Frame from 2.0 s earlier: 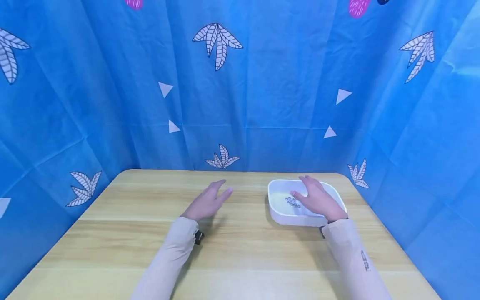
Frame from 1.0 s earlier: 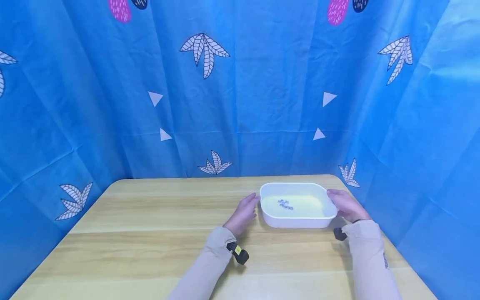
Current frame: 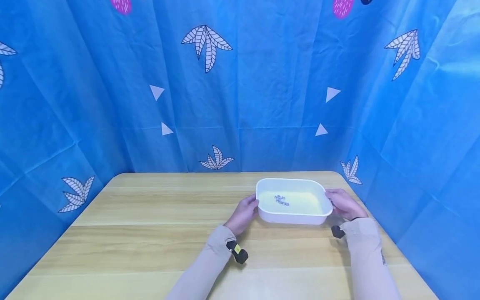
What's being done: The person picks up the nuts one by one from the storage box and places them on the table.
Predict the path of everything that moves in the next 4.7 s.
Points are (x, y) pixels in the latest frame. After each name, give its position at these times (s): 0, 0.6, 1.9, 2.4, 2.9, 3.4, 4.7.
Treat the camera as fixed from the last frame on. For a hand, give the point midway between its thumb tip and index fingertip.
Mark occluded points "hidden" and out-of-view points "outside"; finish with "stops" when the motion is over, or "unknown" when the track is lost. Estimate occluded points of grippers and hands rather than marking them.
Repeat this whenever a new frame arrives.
white plastic storage box: (294, 201) (287, 200) (278, 204) stops
left hand: (256, 198) (250, 197) (240, 202) (239, 203) (236, 194) (245, 187) (276, 208)
right hand: (320, 194) (313, 189) (304, 191) (304, 191) (304, 194) (305, 196) (305, 198)

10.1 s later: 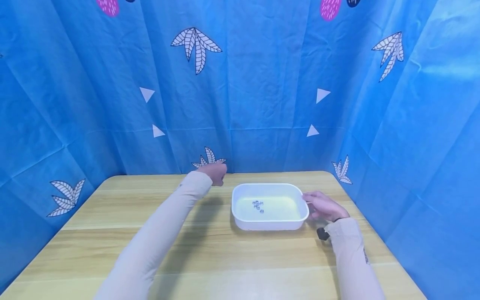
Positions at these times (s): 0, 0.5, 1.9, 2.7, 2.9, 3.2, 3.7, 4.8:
left hand: (217, 184) (206, 185) (177, 195) (165, 201) (166, 201) (166, 202) (168, 204) (178, 209)

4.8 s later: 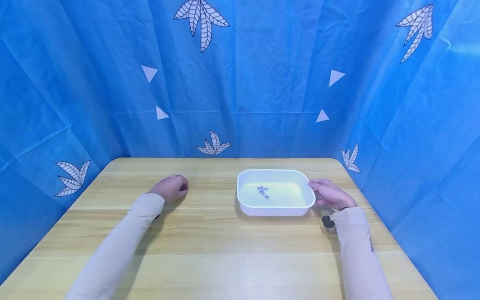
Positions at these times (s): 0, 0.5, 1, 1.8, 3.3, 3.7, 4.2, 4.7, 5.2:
left hand: (183, 193) (189, 196) (186, 191) (193, 174) (256, 187) (257, 190) (262, 192) (268, 192) (269, 194)

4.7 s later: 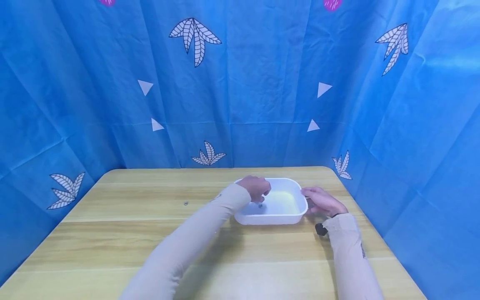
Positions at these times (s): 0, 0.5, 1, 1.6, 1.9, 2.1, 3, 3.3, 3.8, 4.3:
left hand: (261, 200) (262, 202) (263, 205) (259, 200) (260, 201) (259, 198) (263, 200) (260, 201) (256, 196) (249, 189)

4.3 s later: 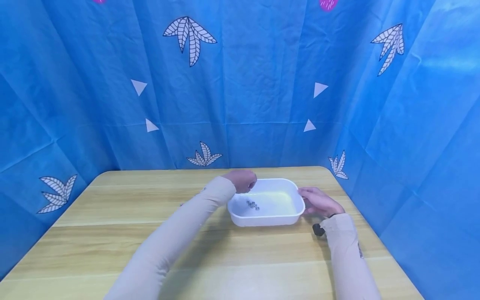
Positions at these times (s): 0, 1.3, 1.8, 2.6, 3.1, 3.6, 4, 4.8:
left hand: (246, 190) (214, 182) (200, 190) (189, 200) (186, 203) stops

